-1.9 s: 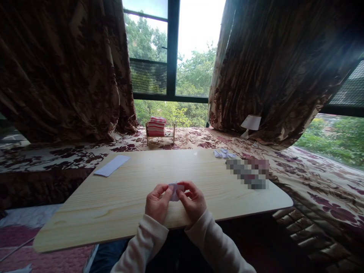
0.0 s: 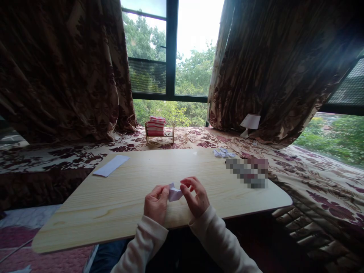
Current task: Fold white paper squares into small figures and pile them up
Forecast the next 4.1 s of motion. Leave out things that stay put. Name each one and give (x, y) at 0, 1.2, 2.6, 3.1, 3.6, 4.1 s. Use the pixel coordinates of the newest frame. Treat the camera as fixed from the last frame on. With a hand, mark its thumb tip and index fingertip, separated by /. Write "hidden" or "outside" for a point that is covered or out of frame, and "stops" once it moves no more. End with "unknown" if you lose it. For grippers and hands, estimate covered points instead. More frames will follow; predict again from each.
left hand: (170, 187)/(173, 189) (173, 188)/(176, 189) (174, 192)/(173, 189) (174, 191)/(175, 190) (171, 188)/(168, 182) (176, 190)/(176, 193)

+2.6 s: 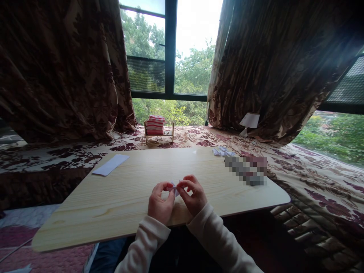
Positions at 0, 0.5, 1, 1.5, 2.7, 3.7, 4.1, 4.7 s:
small folded white paper figure: (175, 190) (175, 193) (173, 191) (178, 191) (174, 182) (177, 182) (172, 181) (176, 181)
left hand: (174, 190)/(173, 187) (174, 189)/(174, 189) (170, 187)/(167, 181) (175, 189)/(175, 191) (169, 184)/(172, 189) (177, 190)/(180, 192) (172, 186)/(175, 186) (174, 187)/(177, 185)
right hand: (179, 188)/(177, 188) (178, 189)/(175, 189) (178, 188)/(177, 188) (185, 181)/(181, 183) (178, 189)/(174, 187) (182, 186)/(179, 186) (183, 183)/(181, 189) (180, 185)/(178, 185)

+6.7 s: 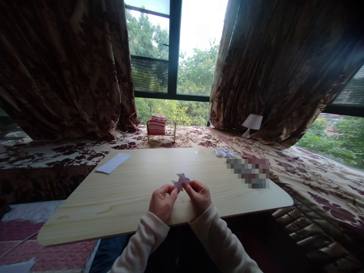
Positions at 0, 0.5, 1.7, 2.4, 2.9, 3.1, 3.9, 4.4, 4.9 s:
small folded white paper figure: (181, 181) (181, 184) (180, 192) (181, 196) (181, 191) (185, 193) (183, 194) (187, 189) (187, 189)
left hand: (179, 188)/(180, 192) (179, 190)/(181, 198) (176, 188)/(177, 194) (179, 191)/(178, 197) (177, 189)/(178, 190) (180, 191)/(182, 192) (179, 190)/(180, 192) (175, 186)/(179, 184) (179, 190)/(183, 187)
right hand: (183, 183)/(182, 187) (182, 185)/(182, 193) (188, 188)/(186, 189) (183, 192)/(183, 199) (185, 190)/(183, 185) (190, 183)/(181, 188) (183, 191)/(182, 192) (191, 184)/(190, 188) (190, 184)/(189, 189)

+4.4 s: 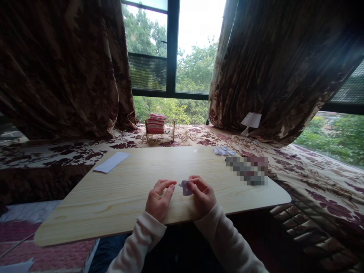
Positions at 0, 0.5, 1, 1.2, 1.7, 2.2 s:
small folded white paper figure: (186, 187) (186, 188) (185, 190) (185, 191) (183, 193) (177, 187)
left hand: (174, 185)/(178, 183) (178, 189)/(181, 186) (180, 188)/(181, 193) (180, 188)/(180, 192) (179, 187)/(180, 190) (171, 183)/(171, 186)

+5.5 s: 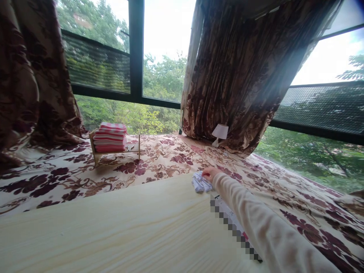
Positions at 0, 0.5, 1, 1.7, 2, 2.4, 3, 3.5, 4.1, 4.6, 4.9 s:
right hand: (202, 174)/(201, 171) (205, 209)/(199, 211) unknown

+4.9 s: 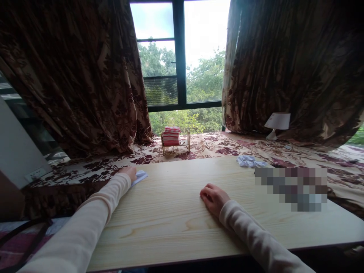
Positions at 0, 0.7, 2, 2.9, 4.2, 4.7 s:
white rectangular paper sheet: (150, 182) (201, 208) (198, 217) (203, 214) (202, 198) (203, 205)
right hand: (203, 195)/(201, 197) (205, 197)/(202, 194) (204, 207)/(196, 204) (207, 206)/(206, 209) (206, 197)/(205, 205) (212, 198)/(210, 188)

